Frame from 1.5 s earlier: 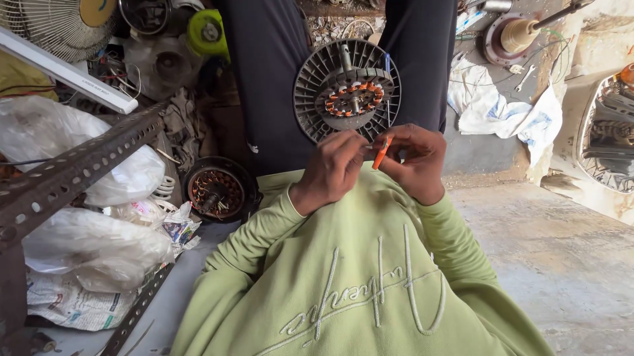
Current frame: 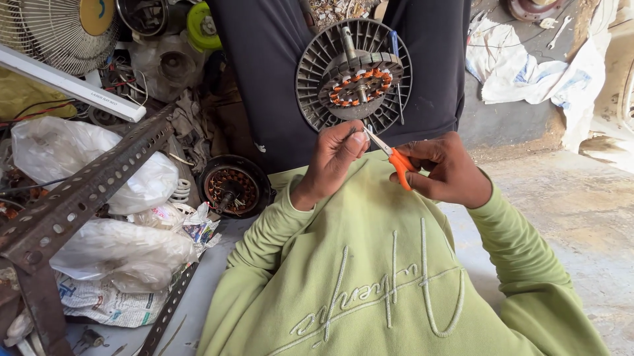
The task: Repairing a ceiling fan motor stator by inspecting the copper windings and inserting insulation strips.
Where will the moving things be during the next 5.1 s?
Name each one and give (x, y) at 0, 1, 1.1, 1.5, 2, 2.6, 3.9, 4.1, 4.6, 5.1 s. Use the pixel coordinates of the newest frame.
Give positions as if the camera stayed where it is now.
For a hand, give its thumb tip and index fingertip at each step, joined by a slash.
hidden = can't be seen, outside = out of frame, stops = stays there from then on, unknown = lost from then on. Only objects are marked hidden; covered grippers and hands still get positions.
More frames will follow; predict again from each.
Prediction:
orange-handled scissors: (394, 158) (393, 158) (392, 158) (394, 159) (396, 163) (395, 161) (395, 97) stops
small white insulation strip: (363, 133) (365, 141) (365, 140) (366, 144) (366, 145) (362, 146) (381, 120) (385, 116) (365, 144) (387, 96)
left hand: (361, 134)/(360, 151) (364, 146)/(366, 161) (365, 145)/(367, 160) (365, 146)/(370, 161) (363, 149)/(366, 163) (357, 145)/(353, 162) (360, 130)/(357, 121) (361, 129)/(353, 119) (362, 136)/(361, 139) (375, 97)/(364, 75)
right hand: (405, 178)/(392, 154) (399, 180)/(389, 156) (396, 181)/(388, 160) (399, 182)/(395, 162) (399, 188)/(393, 164) (403, 179)/(392, 159) (382, 124)/(382, 120) (384, 120)/(391, 114) (366, 146)/(391, 151) (399, 102)/(398, 95)

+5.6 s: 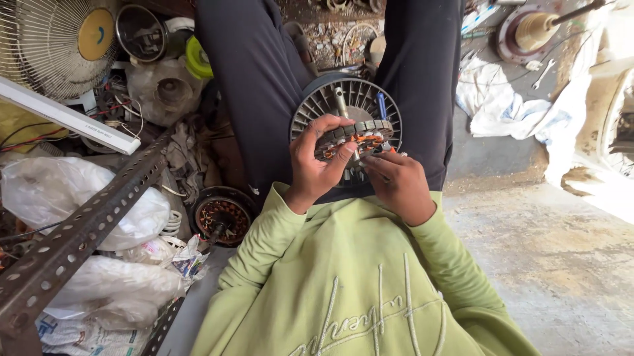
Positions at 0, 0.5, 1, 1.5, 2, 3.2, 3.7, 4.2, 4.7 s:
fan stator with copper windings and shaft: (354, 138) (350, 142) (353, 149) (353, 151) (352, 152) (357, 146) (354, 140) (351, 132) (353, 141)
blue-handled screwdriver: (382, 109) (384, 110) (482, 178) (439, 169) (415, 180) (417, 112) (402, 107) stops
left hand: (354, 143)/(341, 121) (355, 147)/(344, 132) (365, 158)/(354, 141) (365, 158)/(354, 142) (366, 159)/(354, 143) (366, 155)/(356, 140) (355, 147)/(346, 133) (351, 141)/(349, 127) (352, 152)/(346, 134)
right hand: (375, 168)/(370, 160) (391, 128)/(392, 90) (474, 172)/(483, 157) (424, 159)/(444, 158) (398, 171)/(418, 170) (428, 119)/(431, 124) (373, 169)/(372, 160) (387, 151)/(383, 147) (378, 141)/(380, 146)

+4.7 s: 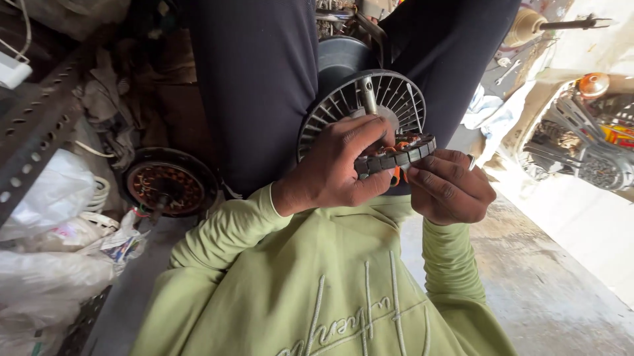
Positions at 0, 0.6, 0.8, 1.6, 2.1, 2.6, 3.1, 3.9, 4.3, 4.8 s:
fan stator with copper windings and shaft: (391, 156) (391, 152) (389, 152) (386, 146) (384, 146) (382, 144) (380, 144) (378, 142) (380, 149) (386, 158)
small white insulation strip: hidden (409, 163) (405, 161) (398, 157) (393, 154) (392, 152) hidden hidden hidden hidden
left hand: (389, 171)/(386, 146) (390, 166)/(382, 142) (388, 166)/(382, 142) (388, 161)/(378, 141) (386, 157)/(375, 143) (383, 156)/(373, 140) (386, 156)/(376, 138) (384, 158)/(375, 130) (377, 172)/(374, 143) (393, 173)/(381, 149)
right hand: (412, 158)/(416, 166) (412, 157)/(415, 160) (410, 157)/(415, 160) (410, 153)/(408, 154) (402, 151)/(403, 154) (402, 151)/(401, 151) (394, 148)/(396, 148) (391, 151)/(390, 145) (396, 152)/(400, 150) (399, 170)/(429, 149)

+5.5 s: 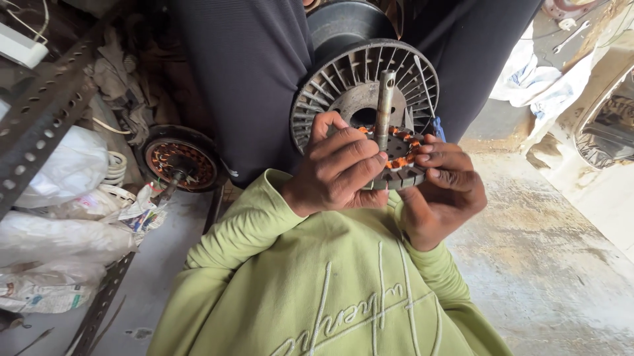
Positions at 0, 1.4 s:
fan stator with copper windings and shaft: (384, 158) (378, 146)
left hand: (394, 196)/(379, 160) (379, 174)/(373, 146)
right hand: (402, 185)/(432, 179) (383, 161)/(397, 171)

